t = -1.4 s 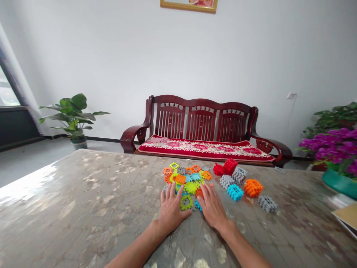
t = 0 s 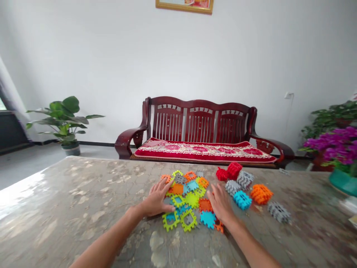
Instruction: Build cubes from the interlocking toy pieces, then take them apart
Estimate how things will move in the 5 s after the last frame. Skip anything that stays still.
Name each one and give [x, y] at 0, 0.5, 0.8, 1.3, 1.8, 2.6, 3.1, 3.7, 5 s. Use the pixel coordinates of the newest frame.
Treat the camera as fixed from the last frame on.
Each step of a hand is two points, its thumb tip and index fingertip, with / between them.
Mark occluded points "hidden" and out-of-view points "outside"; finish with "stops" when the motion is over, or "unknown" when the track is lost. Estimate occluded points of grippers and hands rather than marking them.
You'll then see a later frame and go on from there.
orange perforated square piece: [203, 182] [203, 182] [203, 182] [203, 182] [202, 179] [244, 176] [272, 188] [266, 189] hidden
solid orange square piece: [177, 189] [177, 189] [177, 189] [177, 189] [177, 189] [177, 189] [177, 189] [177, 189] [177, 181]
left hand: [174, 209]/[173, 181] [183, 220]/[179, 189] [190, 228]/[186, 195] [158, 190]/[154, 181] [159, 188]/[157, 181] [160, 188]/[157, 181] [160, 188]/[157, 181] [161, 189]/[159, 183] [162, 191]/[163, 186]
right hand: [209, 193]/[209, 186] [207, 184]/[204, 181] [205, 191]/[204, 184] [212, 189]/[211, 180] [205, 182]/[207, 173] [240, 180]/[249, 170] [267, 189]/[276, 181] [260, 183]/[259, 176] [179, 182]/[179, 182]

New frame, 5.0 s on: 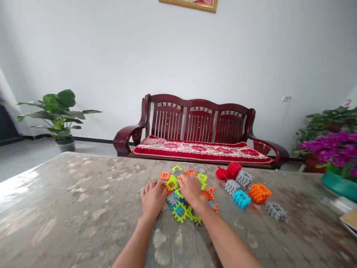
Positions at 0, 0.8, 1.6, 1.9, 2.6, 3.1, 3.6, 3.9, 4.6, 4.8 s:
solid orange square piece: [181, 179] [215, 191] [250, 181] [267, 188] [261, 188] hidden hidden hidden hidden hidden
right hand: [181, 180]/[180, 181] [217, 197]/[215, 187] [251, 186]/[256, 180] [269, 193]/[277, 187] [260, 191]/[261, 182] [206, 188]/[200, 185] [187, 173]/[184, 169] [186, 172]/[183, 172] [206, 182]/[202, 182] [211, 189]/[207, 188]

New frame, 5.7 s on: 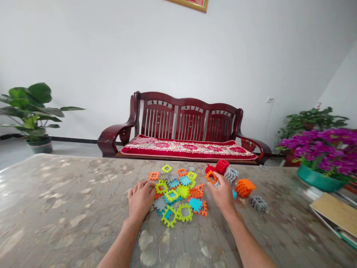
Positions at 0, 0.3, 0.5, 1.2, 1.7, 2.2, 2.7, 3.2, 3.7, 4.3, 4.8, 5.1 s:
orange open frame piece: [212, 177] [247, 180] [250, 183] stops
right hand: [211, 181]/[212, 172] [245, 181]/[249, 175] [250, 184]/[254, 179] [219, 182]/[212, 178] [195, 197]/[192, 192] [195, 195]/[192, 194] [196, 194]/[191, 194] [196, 194]/[192, 193] [195, 194]/[192, 193] [196, 194]/[191, 193] [201, 191]/[196, 193] [196, 199]/[193, 193]

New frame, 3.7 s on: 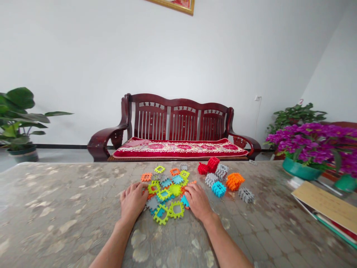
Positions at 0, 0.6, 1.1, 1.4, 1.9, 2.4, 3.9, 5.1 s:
lime green open frame piece: [163, 194] [163, 194] [163, 194] [163, 194] [163, 194] [163, 194] [165, 194] [172, 194]
left hand: [145, 191]/[147, 187] [146, 191]/[148, 188] [146, 191]/[148, 190] [146, 191]/[148, 191] [155, 192]/[150, 189] [151, 191]/[155, 188] [164, 202]/[166, 186] [171, 199]/[175, 190]
right hand: [187, 192]/[184, 191] [188, 191]/[183, 191] [192, 188]/[188, 190] [187, 196]/[185, 191] [193, 190]/[189, 187] [198, 191]/[194, 185] [196, 191]/[190, 187] [181, 197]/[176, 191]

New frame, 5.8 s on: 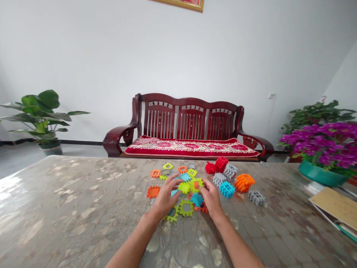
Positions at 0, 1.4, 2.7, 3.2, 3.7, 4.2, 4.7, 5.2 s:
lime green open frame piece: [196, 185] [210, 189] [210, 189] [210, 188] [210, 191] stops
lime green open frame piece: [172, 213] [172, 213] [172, 213] [172, 213] [172, 213] [171, 212] [171, 208] [211, 184]
left hand: [179, 192]/[183, 183] [156, 185]/[160, 179] stops
right hand: [200, 186]/[197, 179] [210, 194]/[211, 186] [210, 192]/[212, 187] [210, 193]/[212, 192] [207, 190]/[206, 189] [171, 224]/[172, 201] [172, 218]/[171, 198] [211, 185]/[215, 176]

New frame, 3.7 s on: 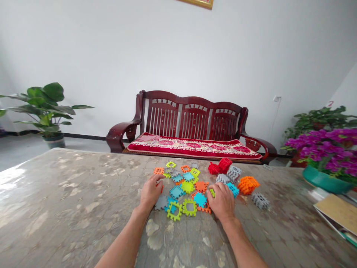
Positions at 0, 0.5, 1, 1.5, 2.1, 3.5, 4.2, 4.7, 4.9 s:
lime green open frame piece: [175, 211] [174, 211] [174, 207] [214, 185] [215, 188] stops
lime green open frame piece: [190, 207] [190, 207] [190, 207] [190, 207] [190, 207] [190, 207] [190, 207] [182, 213] [181, 216]
right hand: [210, 190]/[210, 190] [174, 223]/[176, 200] [175, 217]/[175, 197] [214, 185]/[219, 177] [217, 190]/[221, 183] [215, 192]/[220, 184] [200, 193]/[198, 189] [183, 207]/[180, 196] [190, 195]/[188, 187]

